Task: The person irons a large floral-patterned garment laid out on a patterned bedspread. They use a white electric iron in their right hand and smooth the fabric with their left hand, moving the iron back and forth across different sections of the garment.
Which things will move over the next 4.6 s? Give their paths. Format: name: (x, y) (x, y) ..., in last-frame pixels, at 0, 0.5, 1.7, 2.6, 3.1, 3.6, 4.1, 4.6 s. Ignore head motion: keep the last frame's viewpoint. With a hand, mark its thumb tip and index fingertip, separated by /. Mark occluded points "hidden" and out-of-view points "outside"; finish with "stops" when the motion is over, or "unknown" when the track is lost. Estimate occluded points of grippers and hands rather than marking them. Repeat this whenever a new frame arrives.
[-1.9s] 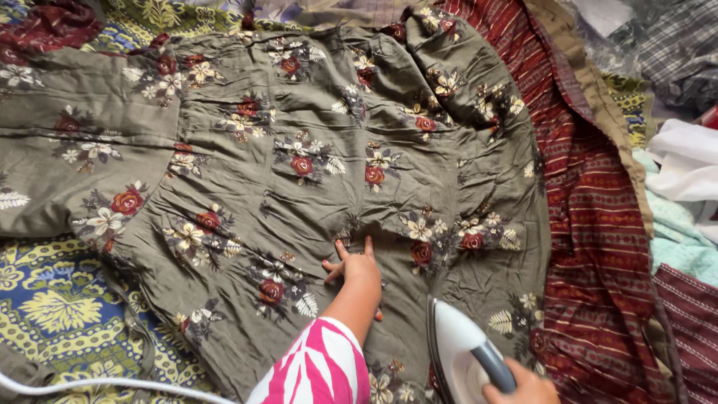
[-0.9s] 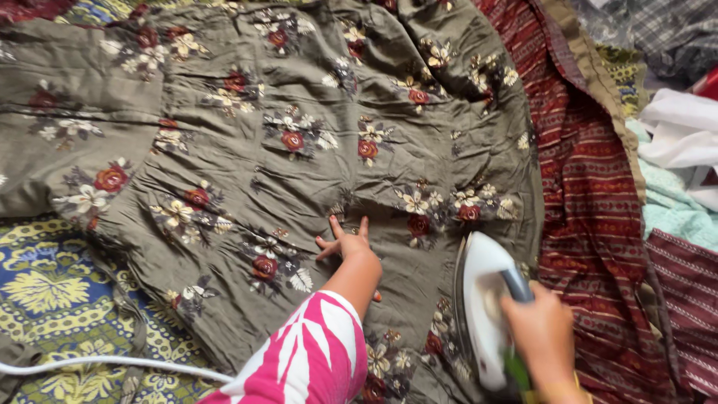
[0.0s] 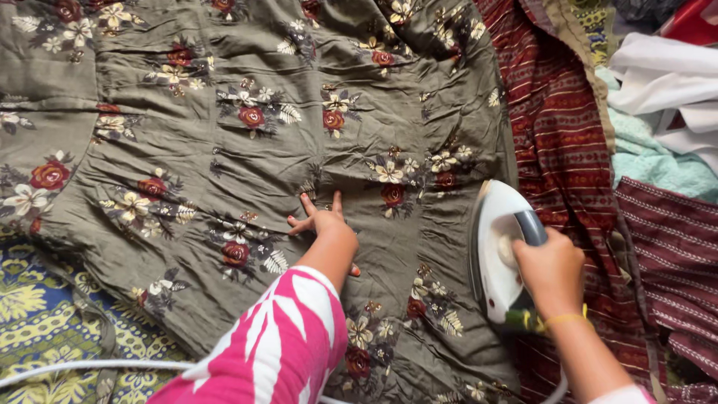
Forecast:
white electric iron: (507, 256) (530, 274) (430, 260) (435, 305) (386, 224) (339, 237) (406, 235) (429, 242)
left hand: (356, 277)/(333, 196) (353, 276)/(332, 194) (346, 268)/(331, 232) (342, 279)/(332, 247) (244, 202)/(249, 164) (270, 197)/(260, 163) (267, 197)/(254, 163) (266, 202)/(253, 164)
right hand: (519, 241)/(529, 239) (548, 258)/(552, 263) (443, 255)/(446, 256) (467, 326)/(460, 299) (384, 206)/(394, 211) (341, 226)/(359, 218) (402, 228)/(419, 219) (435, 233)/(450, 235)

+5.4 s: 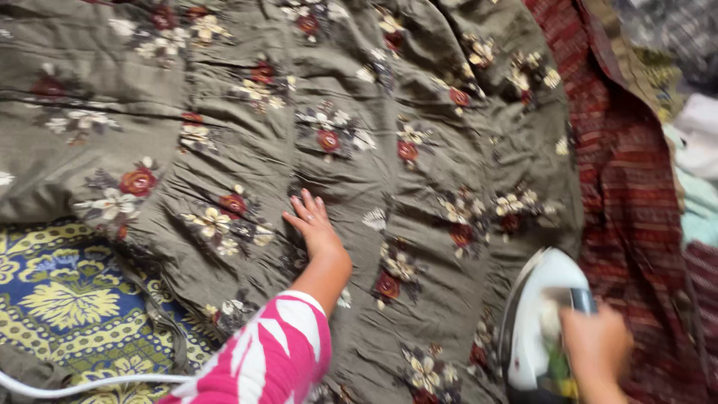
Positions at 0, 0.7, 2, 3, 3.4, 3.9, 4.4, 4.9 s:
white electric iron: (547, 323) (584, 355) (600, 346) (645, 375) (666, 357) (560, 331) (533, 344) (534, 339)
left hand: (328, 233)/(318, 197) (320, 229)/(314, 194) (328, 232)/(324, 191) (327, 237)/(320, 192) (330, 257)/(336, 199) (451, 374)/(456, 360) (446, 388)/(437, 362) (428, 374)/(425, 369)
right hand: (566, 311)/(579, 311) (603, 341)/(615, 341) (619, 332)/(629, 344) (681, 385)/(700, 386) (684, 346)/(689, 354) (594, 350)/(591, 309) (576, 362)/(559, 345) (563, 341)/(551, 318)

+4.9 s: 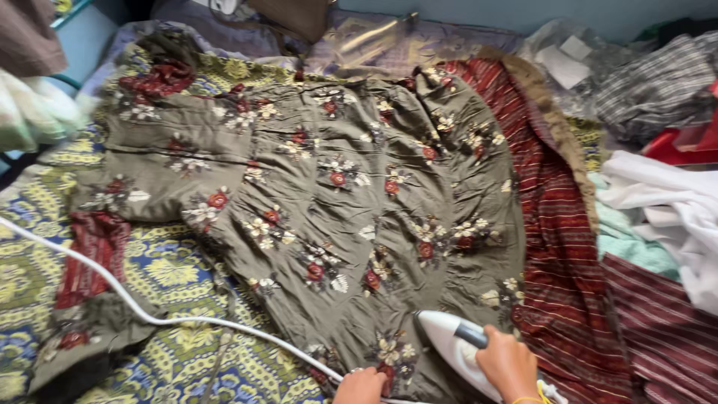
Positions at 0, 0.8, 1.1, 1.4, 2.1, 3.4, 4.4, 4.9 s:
white electric iron: (468, 352) (392, 323) (377, 342) (353, 326) (349, 373) (356, 317) (362, 314) (361, 337)
left hand: (384, 391)/(382, 386) (342, 385)/(340, 381) (321, 352)/(320, 352) (350, 298)/(349, 315) (351, 364)/(351, 352) (359, 322)/(367, 313) (356, 308)/(356, 295) (357, 336)/(357, 327)
right hand: (489, 352)/(485, 335) (408, 322)/(410, 307) (399, 356)/(400, 343) (347, 338)/(357, 337) outside/(483, 369) outside/(479, 371) outside/(481, 373) outside/(481, 373)

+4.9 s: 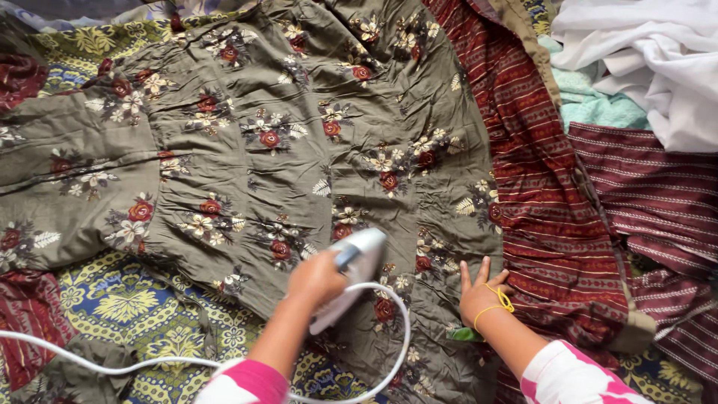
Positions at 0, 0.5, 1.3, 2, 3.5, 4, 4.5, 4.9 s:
white electric iron: (344, 275) (333, 262) (330, 276) (326, 261) (363, 308) (369, 301) (367, 329) (402, 272)
left hand: (340, 276)/(338, 267) (334, 254)/(328, 242) (331, 267)/(325, 252) (284, 314)/(292, 304) (292, 319)/(294, 316) (284, 327)/(280, 299) (276, 325)/(276, 300) (274, 341)/(278, 318)
right hand: (475, 311)/(465, 261) (474, 309)/(462, 261) (440, 284)/(449, 269) (313, 253)/(330, 246) (380, 308)/(372, 304) (389, 298)/(375, 291) (390, 323)/(379, 318) (408, 264)/(406, 255)

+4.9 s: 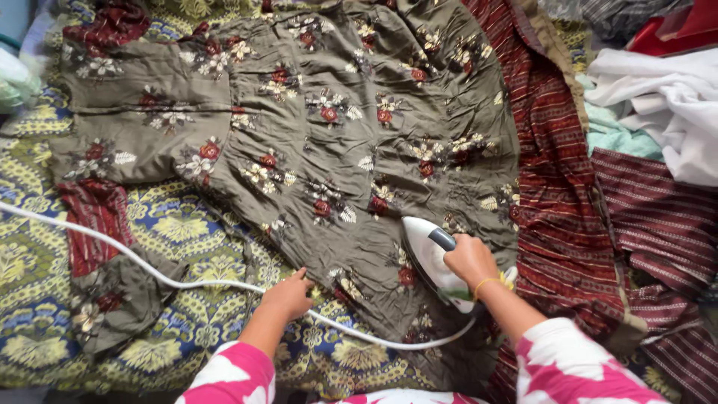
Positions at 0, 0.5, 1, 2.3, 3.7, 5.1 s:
white electric iron: (441, 260) (408, 279) (357, 256) (369, 253) (493, 225) (504, 252)
left hand: (308, 303)/(312, 284) (306, 282)/(309, 267) (293, 269)/(287, 256) (320, 267)/(319, 253) (321, 281)/(320, 262) (336, 278)/(327, 260)
right hand: (449, 253)/(446, 246) (418, 278)/(416, 266) (368, 250)/(364, 242) (375, 262)/(382, 244) (500, 235)/(517, 233) (512, 260)/(513, 256)

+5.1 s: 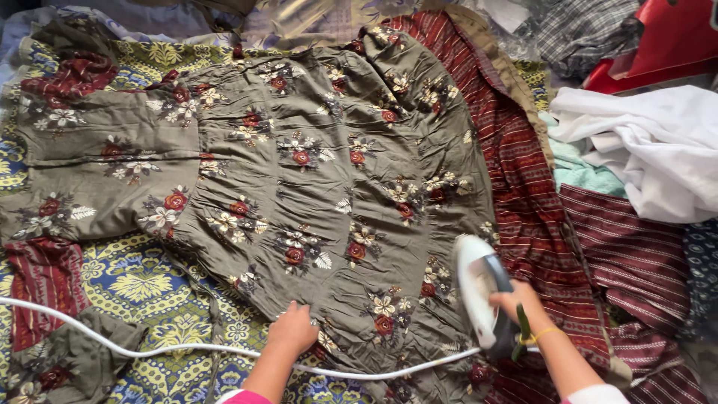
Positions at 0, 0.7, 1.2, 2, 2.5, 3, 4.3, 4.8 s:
white electric iron: (486, 292) (481, 288) (453, 365) (414, 321) (381, 304) (341, 268) (301, 233) (239, 188)
left hand: (314, 327)/(305, 307) (356, 345)/(364, 342) (352, 353)/(356, 352) (335, 350)/(337, 343) (287, 340)/(281, 304) (235, 294)/(231, 259) (156, 238)/(137, 235) (139, 216)/(127, 212)
right hand: (494, 300)/(494, 295) (487, 290)/(494, 280) (476, 388)/(471, 369) (431, 328)/(429, 316) (395, 307)/(394, 294) (340, 269)/(351, 257) (311, 237)/(319, 224) (244, 192)/(257, 177)

